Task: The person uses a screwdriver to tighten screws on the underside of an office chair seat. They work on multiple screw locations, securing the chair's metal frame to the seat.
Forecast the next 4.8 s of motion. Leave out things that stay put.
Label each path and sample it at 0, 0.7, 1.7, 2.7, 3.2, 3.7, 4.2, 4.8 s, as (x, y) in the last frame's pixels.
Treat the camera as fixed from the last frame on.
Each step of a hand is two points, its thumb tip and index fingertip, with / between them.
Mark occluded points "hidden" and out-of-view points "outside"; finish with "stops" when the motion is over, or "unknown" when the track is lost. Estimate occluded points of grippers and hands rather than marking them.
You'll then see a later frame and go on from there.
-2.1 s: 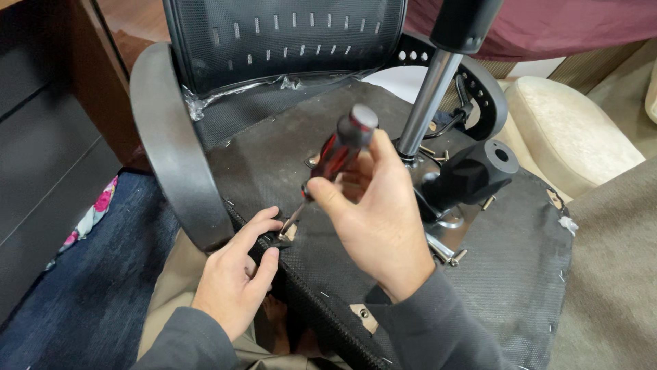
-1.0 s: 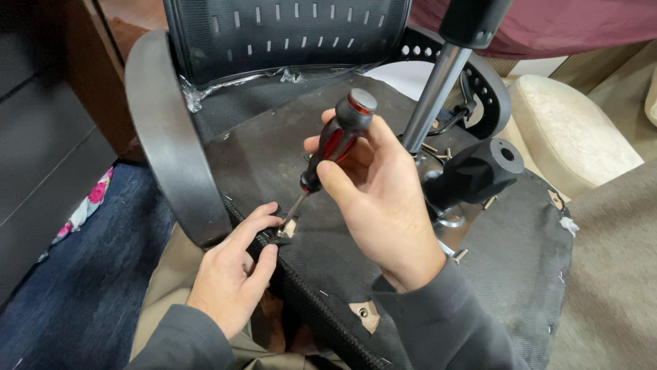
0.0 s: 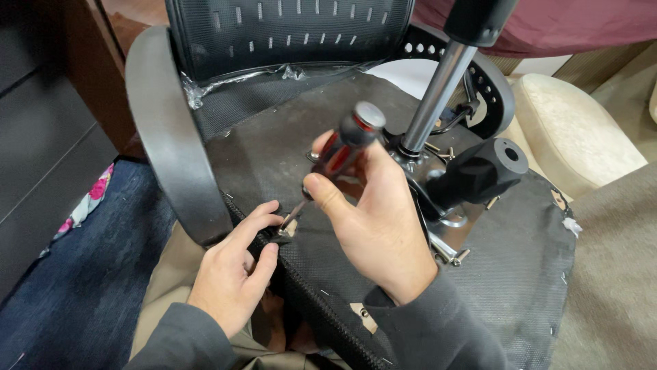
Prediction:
red and black screwdriver: (332, 165) (330, 167) (319, 153) (334, 160) (339, 171) (352, 173) (335, 165) (337, 162)
right hand: (310, 181)/(322, 139) (306, 173)/(324, 140) (313, 164)/(321, 115) (323, 178)/(331, 133) (315, 184)/(324, 160) (335, 174)/(347, 147) (325, 179)/(339, 137) (313, 178)/(324, 150)

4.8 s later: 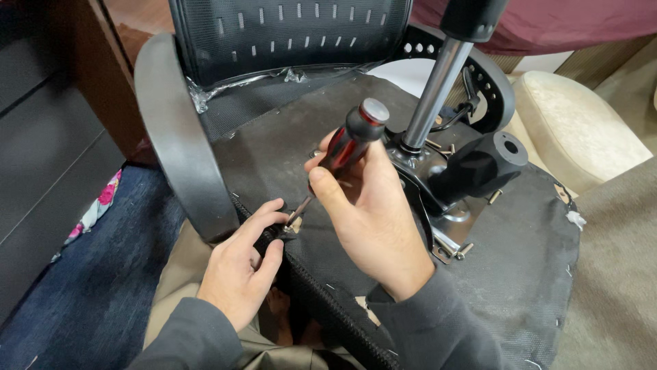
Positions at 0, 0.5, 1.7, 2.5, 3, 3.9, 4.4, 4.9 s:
red and black screwdriver: (337, 159) (363, 154) (313, 196) (353, 233) stops
metal screw: (285, 228) hidden (280, 226) hidden hidden hidden hidden (286, 207)
left hand: (279, 248)/(286, 216) (282, 230)/(278, 219) (279, 241)/(272, 234) (274, 244)/(271, 220) (270, 245)/(263, 234) (264, 243)/(264, 225) (262, 245)/(262, 216) (263, 245)/(260, 220)
right hand: (313, 175)/(323, 147) (347, 155)/(354, 136) (306, 219)/(310, 202) (282, 224)/(283, 219) (280, 226)/(285, 218) (275, 220)/(281, 220) (276, 228)/(288, 217) (269, 207)/(285, 199)

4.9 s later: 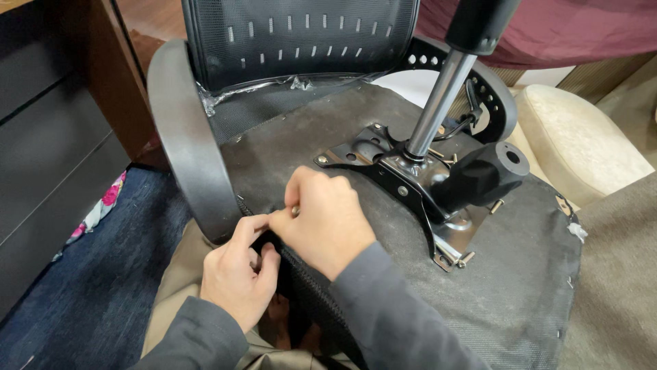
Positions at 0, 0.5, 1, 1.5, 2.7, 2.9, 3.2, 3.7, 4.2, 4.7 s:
red and black screwdriver: (359, 239) (359, 239) (359, 241) (359, 225) (350, 229) (348, 237) (348, 239) (348, 232) (343, 224) (344, 218)
metal screw: (295, 211) (434, 235) (439, 230) (443, 224) stops
left hand: (270, 248)/(268, 223) (291, 249)/(298, 231) (341, 249)/(354, 213) (345, 228)/(335, 246) (364, 234)/(335, 268) (352, 249)/(326, 250) (330, 225)/(330, 263) (342, 238)/(324, 253) (339, 234)/(325, 243) (339, 226)/(327, 252)
right hand: (278, 210)/(294, 203) (446, 242)/(444, 231) (458, 252)/(458, 238) (463, 235)/(481, 214) (368, 221)/(350, 235) (366, 222)/(350, 237) (358, 223)/(350, 240) (358, 215)/(349, 237) (363, 213)/(352, 229) (367, 204)/(356, 218)

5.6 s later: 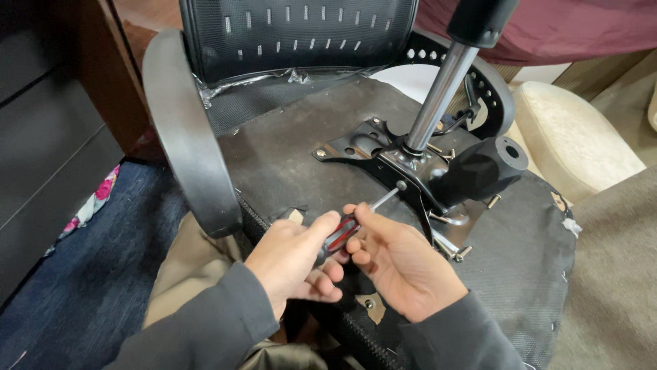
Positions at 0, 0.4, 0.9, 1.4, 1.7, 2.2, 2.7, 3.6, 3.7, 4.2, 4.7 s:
red and black screwdriver: (349, 225) (351, 224) (350, 229) (355, 238) (350, 231) (356, 223) (358, 223) (356, 222) (355, 224) (360, 227) (354, 230)
left hand: (336, 215)/(343, 254) (335, 215)/(339, 257) (330, 218)/(337, 256) (348, 219)/(346, 260) (332, 211)/(341, 245) (350, 220)/(335, 259) (351, 222)/(343, 241) (351, 204)/(350, 249) (339, 203)/(345, 238) (347, 223)/(328, 267) (365, 233)/(326, 234)
right hand: (367, 210)/(354, 220) (376, 212)/(362, 216) (368, 215)/(359, 209) (364, 201)/(362, 214) (368, 213)/(363, 218) (363, 199)/(362, 216) (375, 205)/(372, 217) (379, 211)/(369, 216) (376, 211)/(367, 210) (369, 205)/(366, 211) (367, 203)/(370, 219)

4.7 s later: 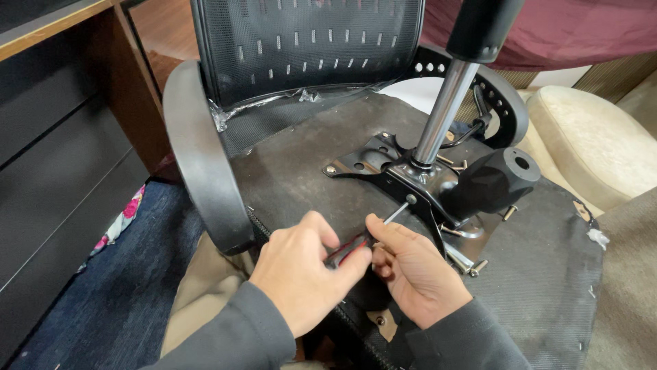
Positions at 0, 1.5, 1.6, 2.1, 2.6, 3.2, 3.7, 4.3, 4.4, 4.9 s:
left hand: (368, 246)/(330, 247) (340, 228)/(346, 262) (338, 230)/(349, 262) (347, 237)/(352, 273) (356, 244)/(355, 261) (355, 244)/(354, 260) (344, 240)/(364, 266) (346, 232)/(351, 257) (341, 228)/(348, 254) (357, 230)/(365, 263)
right hand: (372, 215)/(376, 231) (378, 218)/(369, 227) (378, 223)/(372, 223) (373, 221)/(366, 225) (378, 215)/(380, 230) (389, 230)/(379, 236) (384, 235)/(374, 233) (378, 215)/(383, 230) (386, 216)/(384, 231) (393, 228)/(382, 232)

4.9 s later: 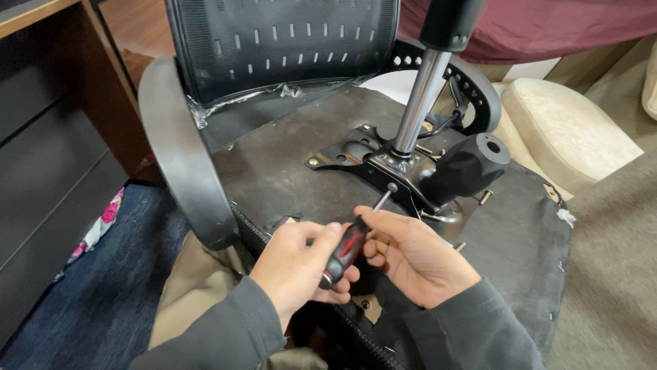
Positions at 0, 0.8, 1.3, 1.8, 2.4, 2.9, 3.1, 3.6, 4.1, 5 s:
red and black screwdriver: (353, 238) (339, 224) (342, 232) (345, 230) (342, 226) (342, 229) (350, 233) (351, 239) (327, 241) (321, 217)
left hand: (341, 219)/(349, 251) (325, 217)/(324, 238) (327, 226)/(333, 253) (334, 226)/(322, 250) (339, 235)/(333, 243) (316, 217)/(327, 239) (354, 235)/(347, 251) (342, 237)/(349, 257) (329, 256)/(329, 255) (308, 219)/(318, 240)
right hand: (376, 217)/(365, 221) (364, 216)/(352, 213) (360, 211)/(354, 222) (355, 212)/(349, 219) (361, 214)/(356, 222) (363, 217)/(351, 216) (355, 205)/(357, 222) (362, 215)/(357, 228) (329, 217)/(323, 228) (334, 201)/(324, 199)

